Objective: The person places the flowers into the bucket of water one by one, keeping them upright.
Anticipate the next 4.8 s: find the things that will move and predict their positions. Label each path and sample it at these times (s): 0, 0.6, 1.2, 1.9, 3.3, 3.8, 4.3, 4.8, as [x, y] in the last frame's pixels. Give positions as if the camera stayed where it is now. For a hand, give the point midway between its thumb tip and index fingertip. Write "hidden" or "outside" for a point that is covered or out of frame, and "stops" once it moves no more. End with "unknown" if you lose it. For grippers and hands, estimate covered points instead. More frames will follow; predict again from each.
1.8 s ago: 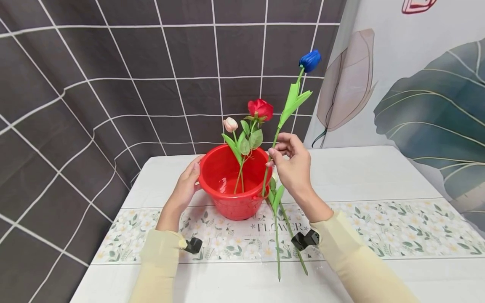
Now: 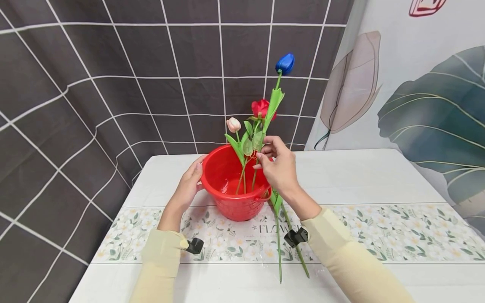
blue tulip: [268, 124] [248, 146] stops
right hand: [261, 149] [254, 163] [265, 157] [286, 162] [293, 206] [291, 213] [289, 216] [292, 218]

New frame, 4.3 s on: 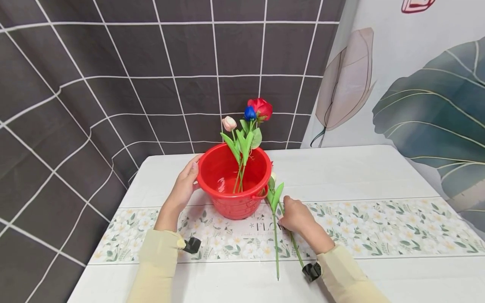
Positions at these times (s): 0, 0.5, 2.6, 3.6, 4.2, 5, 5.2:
red rose: [284, 214] [284, 212] [289, 179] [300, 156] [307, 133] [310, 117] [313, 109]
right hand: [286, 214] [289, 216] [297, 190] [302, 175] [303, 159] [298, 145] [297, 142]

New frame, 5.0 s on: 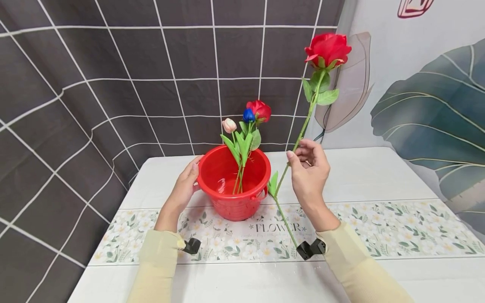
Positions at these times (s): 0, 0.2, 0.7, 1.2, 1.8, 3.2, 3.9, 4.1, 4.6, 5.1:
red rose: [308, 118] [311, 111] [315, 100] [318, 93] [297, 105] [260, 123] [258, 142] stops
right hand: [297, 146] [296, 143] [295, 137] [294, 130] [280, 138] [258, 157] [257, 160] [262, 158] [276, 165] [282, 174]

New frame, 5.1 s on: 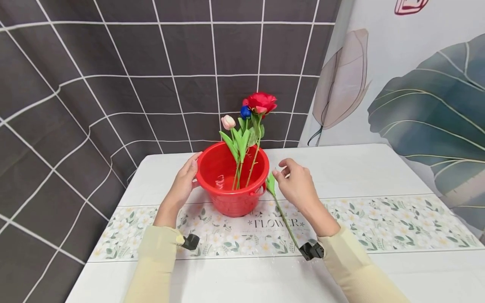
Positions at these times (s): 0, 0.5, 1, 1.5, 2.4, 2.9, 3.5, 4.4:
white tulip: [277, 204] [277, 204] [277, 204] [277, 204] [275, 206] [277, 207] [279, 190] [295, 156]
right hand: [280, 170] [284, 188] [284, 200] [285, 209] [283, 215] [284, 215] [283, 201] [291, 173]

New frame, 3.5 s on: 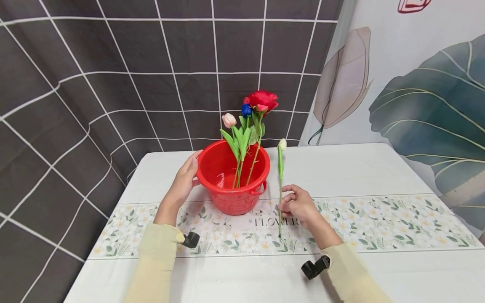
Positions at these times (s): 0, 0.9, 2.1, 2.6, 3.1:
white tulip: [280, 189] [296, 154] [302, 124] [297, 113] [273, 118]
right hand: [284, 199] [292, 172] [290, 147] [283, 138] [266, 144]

